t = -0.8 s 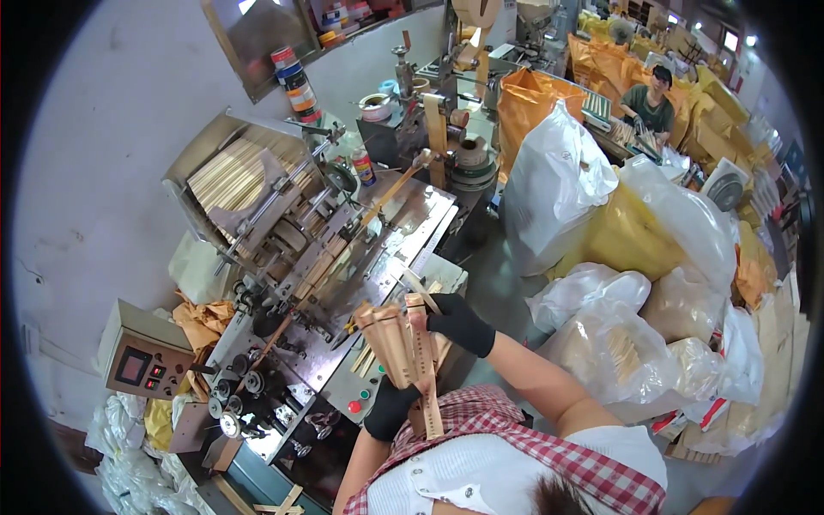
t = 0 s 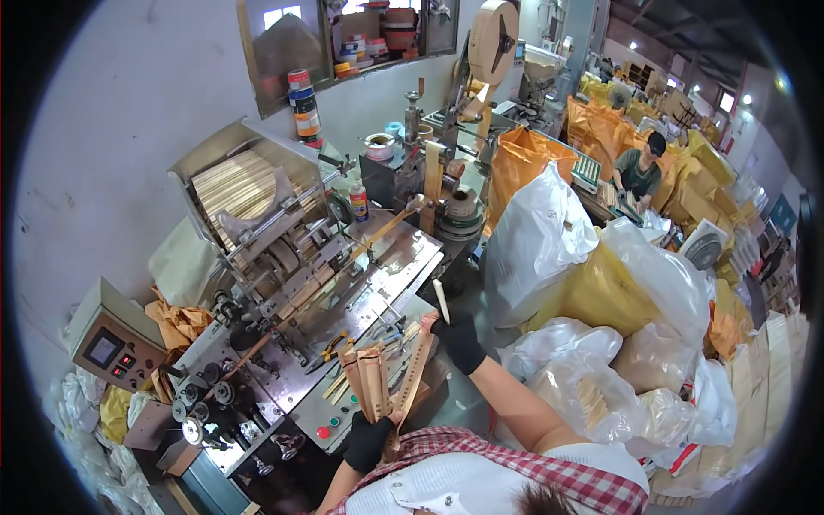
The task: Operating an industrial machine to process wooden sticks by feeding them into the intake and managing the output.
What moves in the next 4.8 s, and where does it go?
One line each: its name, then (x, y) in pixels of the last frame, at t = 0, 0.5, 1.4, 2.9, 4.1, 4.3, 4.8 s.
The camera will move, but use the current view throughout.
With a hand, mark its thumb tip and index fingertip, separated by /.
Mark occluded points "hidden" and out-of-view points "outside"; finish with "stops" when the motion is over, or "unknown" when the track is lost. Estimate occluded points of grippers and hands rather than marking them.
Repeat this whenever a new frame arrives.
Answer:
bundle of brown paper-sleeved chopsticks: (379, 384) (346, 387) (362, 395) (349, 391) (365, 388) (358, 389) (367, 379)
bunch of bare wooden chopsticks: (442, 304) (413, 360) (481, 303) (417, 324) (443, 326) (486, 297) (403, 350)
left hand: (399, 415)/(394, 410) (380, 414)/(376, 404) (391, 424)/(382, 410) (382, 415)/(375, 406) (397, 419)/(389, 404) (390, 419)/(381, 406) (400, 413)/(391, 407)
right hand: (426, 321)/(426, 319) (399, 369)/(398, 362) (485, 276)/(478, 284) (400, 337)/(389, 332) (432, 325)/(427, 329) (470, 282)/(468, 283) (397, 367)/(398, 354)

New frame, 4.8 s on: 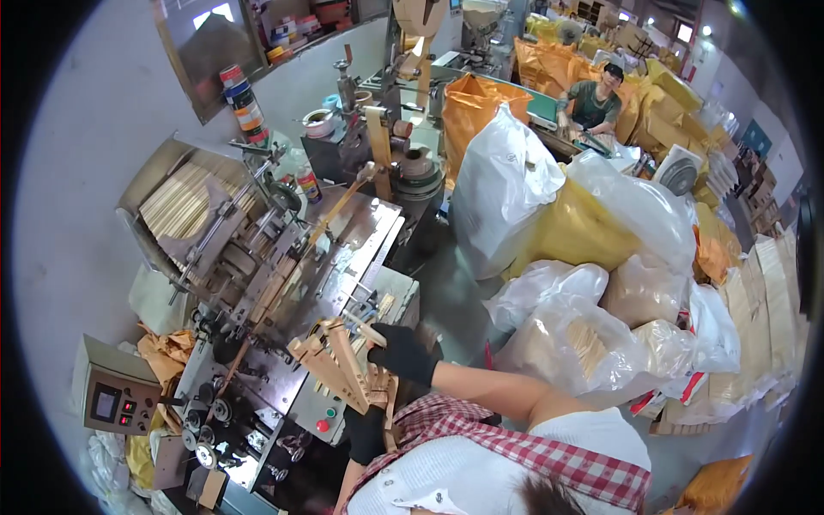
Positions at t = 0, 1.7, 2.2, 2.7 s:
bundle of brown paper-sleeved chopsticks: (342, 370) (324, 376) (334, 374) (338, 381)
bunch of bare wooden chopsticks: (371, 333) (384, 366) (365, 332) (375, 328)
left hand: (383, 398)/(375, 392) (368, 403)/(363, 392) (373, 415)/(367, 399) (383, 426)/(379, 413)
right hand: (368, 352)/(368, 338) (370, 381)/(365, 376) (360, 353)/(350, 342) (365, 355)/(359, 351)

